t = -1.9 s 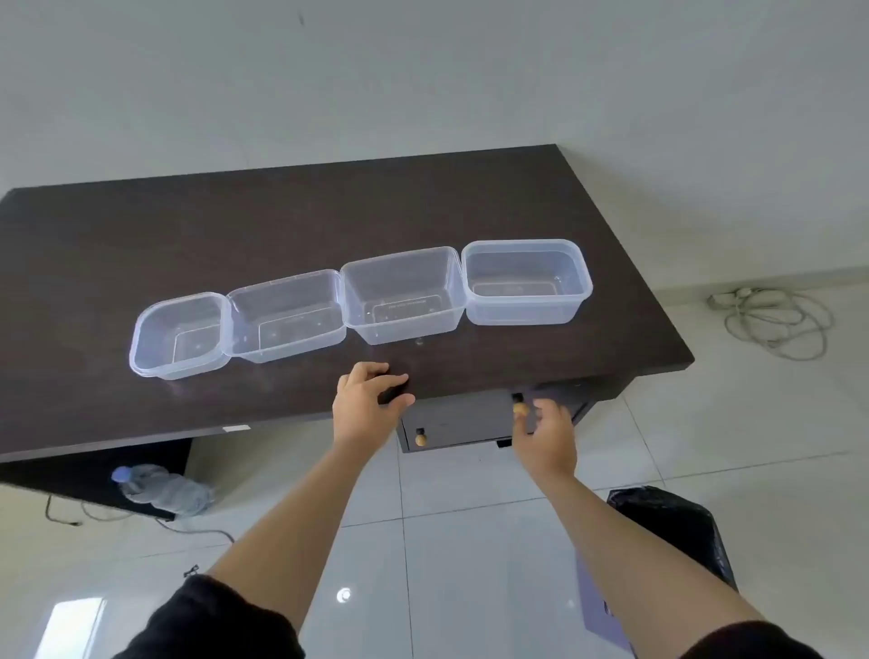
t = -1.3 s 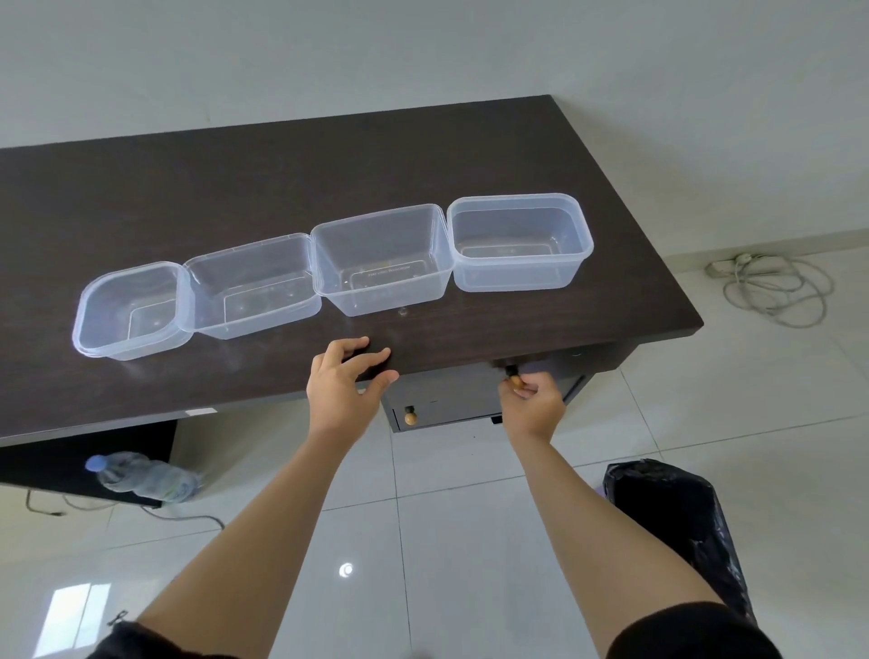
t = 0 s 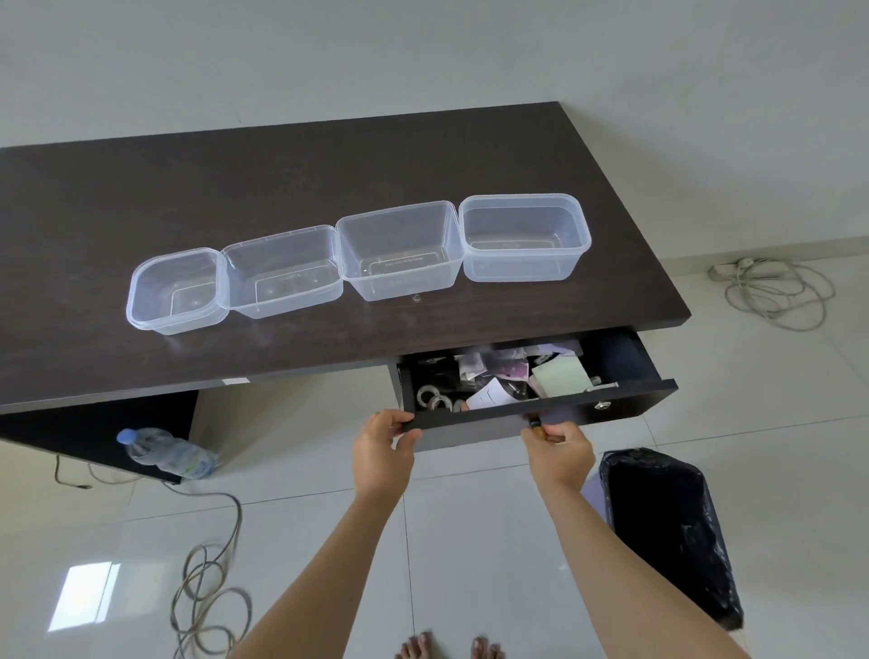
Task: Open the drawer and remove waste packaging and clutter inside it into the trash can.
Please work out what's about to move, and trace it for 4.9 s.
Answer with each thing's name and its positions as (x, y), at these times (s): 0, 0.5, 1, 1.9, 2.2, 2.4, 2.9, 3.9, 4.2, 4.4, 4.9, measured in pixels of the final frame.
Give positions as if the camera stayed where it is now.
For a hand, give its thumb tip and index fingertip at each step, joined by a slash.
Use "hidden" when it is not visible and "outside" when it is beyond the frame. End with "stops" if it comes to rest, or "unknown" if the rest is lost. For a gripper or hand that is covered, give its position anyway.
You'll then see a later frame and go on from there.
dark desk drawer: (530, 387) (540, 432) (551, 453) (548, 445) stops
bunch of pink and clear wrappers: (492, 367) (492, 367) (492, 367) (492, 433) (480, 442) (480, 444) (486, 461) (583, 446) (593, 468) (612, 472) (707, 520)
clear wrapper with sticky note label: hidden (507, 441) (507, 441) (508, 423) (498, 428) (496, 435) (511, 460) (625, 407) (609, 415) (607, 429) (583, 418)
left hand: (412, 429)/(412, 418) (423, 531)/(422, 519) (432, 574)/(429, 562) (497, 442)/(465, 384) (470, 440)/(460, 364) (475, 453)/(466, 384) (474, 452)/(477, 418) (576, 424)/(580, 435) (601, 470)/(624, 490) (649, 490)/(681, 515) (808, 529)/(818, 539)
right hand: (528, 430)/(538, 431) (554, 520)/(565, 521) (565, 559)/(573, 557) (506, 479)/(533, 418) (488, 464)/(521, 398) (491, 465)/(511, 402) (524, 469)/(519, 433) (681, 452)/(677, 419) (716, 482)/(717, 466) (744, 487)/(786, 470) (845, 524)/(842, 506)

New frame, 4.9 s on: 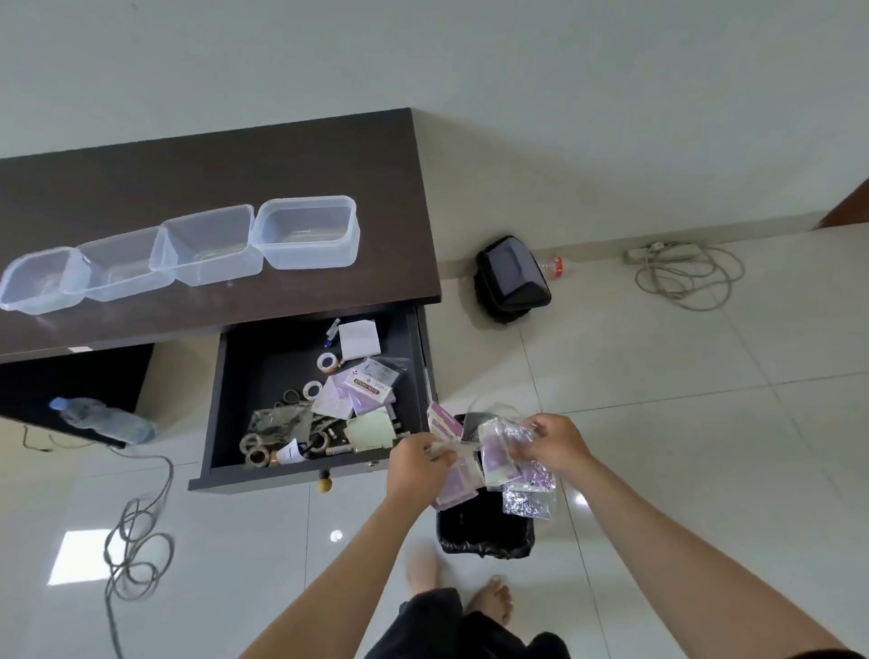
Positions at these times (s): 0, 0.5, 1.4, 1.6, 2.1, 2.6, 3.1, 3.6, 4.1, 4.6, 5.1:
bunch of pink and clear wrappers: (486, 465) (510, 521) (481, 498) stops
clear wrapper with sticky note label: (372, 382) (372, 382) (372, 382) (372, 382) (372, 382) (372, 382) (370, 381) (371, 398) (379, 393) (418, 372) (541, 437)
crumpled clear plastic wrapper: (278, 423) (278, 423) (278, 423) (278, 423) (278, 423) (278, 423) (287, 417) (302, 425) (291, 427) (339, 397) (496, 436)
white paper slip: (289, 452) (289, 452) (289, 452) (289, 452) (289, 452) (295, 448) (300, 443) (305, 445) (289, 439) (338, 411) (499, 465)
left hand: (449, 451)/(451, 458) (485, 495)/(477, 495) (486, 495)/(468, 467) (495, 492)/(482, 466) (435, 451)/(442, 441) (311, 424)/(298, 406) (309, 449)/(298, 408) (300, 429)/(291, 415) (290, 423)/(280, 420) (354, 396)/(344, 393) (511, 437)/(511, 437)
right hand: (503, 452)/(522, 441) (540, 490)/(542, 486) (508, 502)/(518, 489) (516, 506)/(521, 495) (467, 439)/(467, 435) (369, 390)/(374, 384) (333, 409)/(355, 369) (341, 401)/(352, 387) (364, 391)/(352, 383) (387, 379)/(400, 364) (558, 443)/(555, 425)

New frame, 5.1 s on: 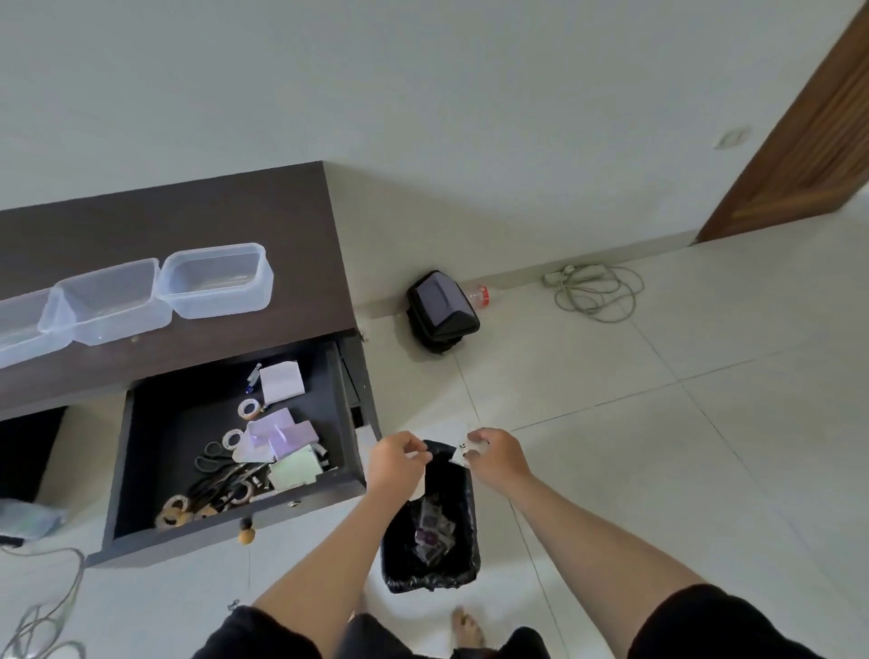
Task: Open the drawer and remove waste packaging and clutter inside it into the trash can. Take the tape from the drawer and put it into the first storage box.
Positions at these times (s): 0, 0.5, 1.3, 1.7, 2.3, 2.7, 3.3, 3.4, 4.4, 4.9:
clear wrapper with sticky note label: (466, 452) (471, 501) (442, 532) (440, 544) (440, 544) (440, 544) hidden hidden hidden hidden
crumpled clear plastic wrapper: (414, 455) (427, 482) (417, 510) (416, 500) hidden hidden hidden hidden hidden hidden
white paper slip: (417, 482) (430, 507) (427, 531) hidden hidden hidden hidden hidden hidden hidden
pair of orange tape rolls: (172, 512) (172, 512) (172, 512) (172, 512) (172, 512) (172, 512) (172, 512) (172, 512) (204, 514) (208, 511)
pair of orange tape rolls: (224, 503) (224, 503) (224, 503) (224, 503) (224, 503) (224, 503) (224, 503) (224, 503) (239, 504) (242, 504)
left hand: (427, 454)/(426, 454) (437, 485)/(429, 466) (427, 513)/(409, 501) (420, 505)/(403, 495) (394, 478)/(392, 473) (304, 481)/(310, 478) (162, 499)/(175, 477) (165, 503)/(179, 489) (194, 527)/(208, 505) (193, 517)/(200, 500)
right hand: (471, 452)/(469, 437) (480, 503)/(480, 475) (448, 510)/(454, 507) (462, 517)/(458, 521) (427, 477)/(427, 495) (321, 434)/(329, 447) (227, 493)/(222, 495) (232, 505)/(228, 506) (222, 510)/(233, 477) (241, 493)/(234, 480)

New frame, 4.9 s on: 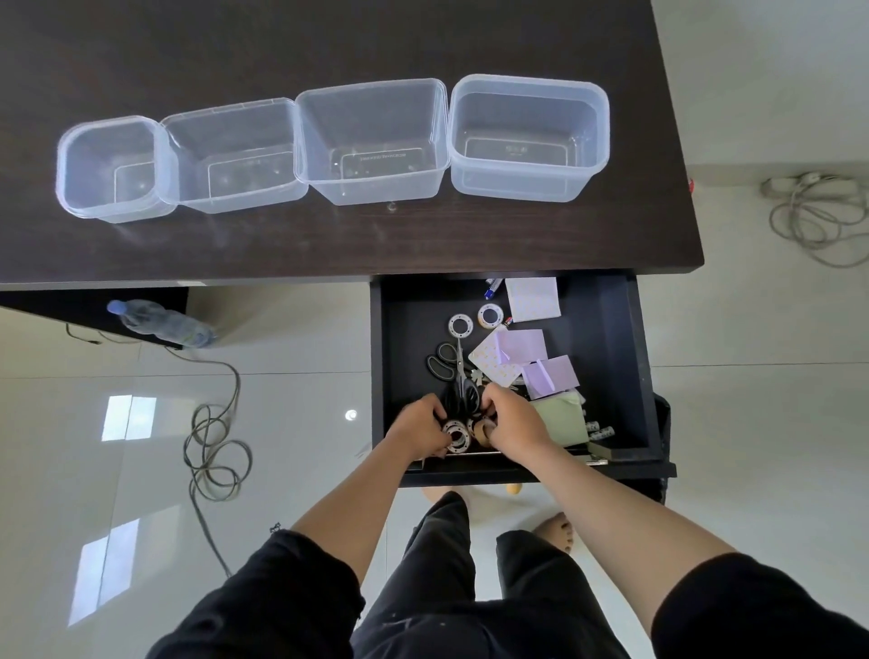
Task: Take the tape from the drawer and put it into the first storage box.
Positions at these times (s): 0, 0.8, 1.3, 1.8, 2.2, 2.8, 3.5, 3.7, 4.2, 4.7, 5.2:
pair of orange tape rolls: (456, 436) (456, 431) (441, 395) (271, 362) (61, 311) (77, 173) (115, 172) stops
pair of orange tape rolls: (483, 432) (486, 430) (460, 368) (303, 336) (117, 285) (124, 159) (142, 166) stops
orange tape rolls with white cores: (490, 317) (490, 317) (490, 317) (490, 317) (490, 317) (490, 317) (490, 317) (490, 317) (490, 317) (490, 317) (468, 322)
left hand: (444, 440)/(443, 419) (449, 424)/(455, 419) (432, 385)/(442, 377) (239, 364)/(254, 352) (8, 318)/(18, 304) (12, 164)/(36, 158) (55, 173)/(85, 145) (51, 185)/(63, 152) (213, 346)/(227, 316) (423, 400)/(425, 378) (435, 443)/(430, 429)
right hand: (491, 425)/(485, 410) (489, 426)/(492, 411) (476, 360)/(459, 360) (301, 329)/(285, 332) (100, 282)/(74, 275) (102, 139)/(87, 133) (119, 153)/(114, 142) (112, 158)/(107, 153) (275, 344)/(278, 338) (470, 363)/(464, 359) (466, 320)/(468, 318)

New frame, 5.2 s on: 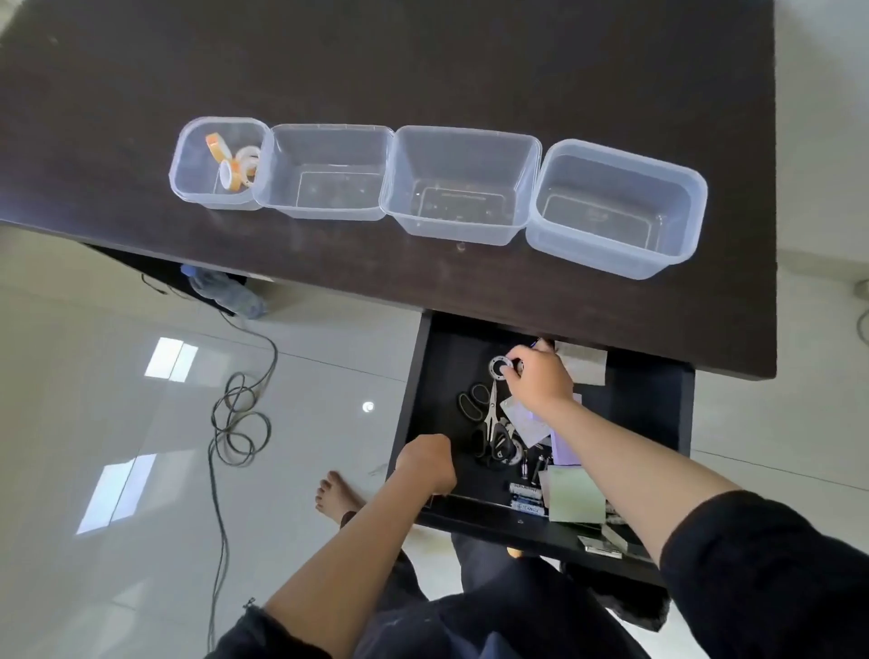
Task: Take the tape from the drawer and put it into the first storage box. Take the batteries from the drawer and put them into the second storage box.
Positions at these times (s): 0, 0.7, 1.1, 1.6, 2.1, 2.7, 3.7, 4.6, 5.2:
orange tape rolls with white cores: (508, 367) (514, 375) (536, 384) (540, 389) (544, 398) (465, 376) (226, 185) (235, 183) (235, 183)
single orange tape roll: (439, 481) (439, 481) (500, 493) (502, 493) (494, 490) (431, 430) (177, 188) (209, 185) (209, 185)
single orange tape roll: (511, 451) (511, 451) (511, 451) (514, 441) (500, 463) (431, 397) (168, 152) (202, 157) (202, 157)
left hand: (447, 482)/(446, 465) (477, 496)/(492, 476) (502, 475)/(504, 449) (512, 483)/(510, 439) (490, 481)/(495, 465) (426, 415)/(430, 399) (160, 175)/(164, 152) (166, 195)/(174, 186) (334, 376)/(345, 367)
right hand: (506, 366)/(509, 364) (520, 375)/(518, 370) (544, 386)/(541, 381) (550, 389)/(546, 385) (554, 398)/(549, 391) (473, 375)/(467, 361) (212, 176)/(213, 155) (236, 196)/(230, 177) (406, 399)/(403, 389)

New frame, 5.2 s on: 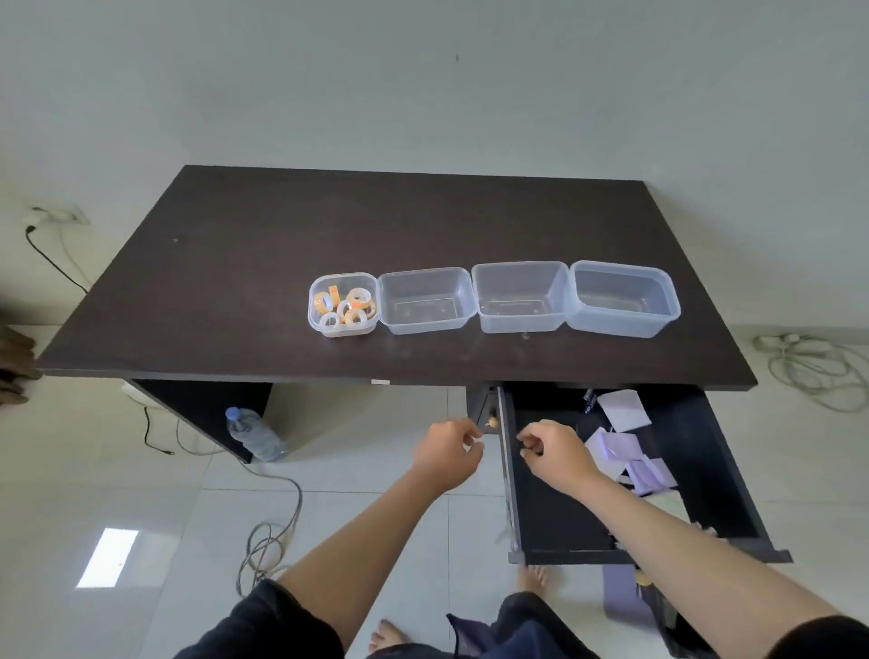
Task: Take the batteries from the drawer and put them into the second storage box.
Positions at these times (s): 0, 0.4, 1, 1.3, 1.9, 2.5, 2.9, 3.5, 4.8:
purple sticky note pad: (652, 476) (652, 476) (659, 466) (664, 463) (685, 422) (713, 418) stops
lilac sticky note pad: (622, 447) (622, 447) (640, 436) (650, 433) (634, 416) (656, 416) stops
pale patterned sticky note pad: (604, 458) (604, 458) (604, 458) (604, 458) (604, 458) (594, 476) (573, 493) (580, 504) (552, 517)
green sticky note pad: (668, 507) (668, 507) (668, 507) (668, 507) (668, 507) (681, 504) (669, 441) (641, 423) (641, 423)
left hand: (478, 437)/(478, 432) (585, 457)/(582, 450) (621, 451)/(608, 433) (618, 461)/(605, 444) (570, 457)/(558, 436) (593, 493)/(601, 447) (565, 509)/(583, 464) (583, 472)/(579, 459) (619, 492)/(616, 479)
right hand: (527, 451)/(520, 445) (636, 475)/(629, 462) (641, 484)/(647, 465) (645, 485)/(649, 467) (665, 468)/(653, 448) (663, 524)/(660, 502) (632, 461)/(643, 453) (605, 448)/(603, 447) (653, 536)/(641, 504)

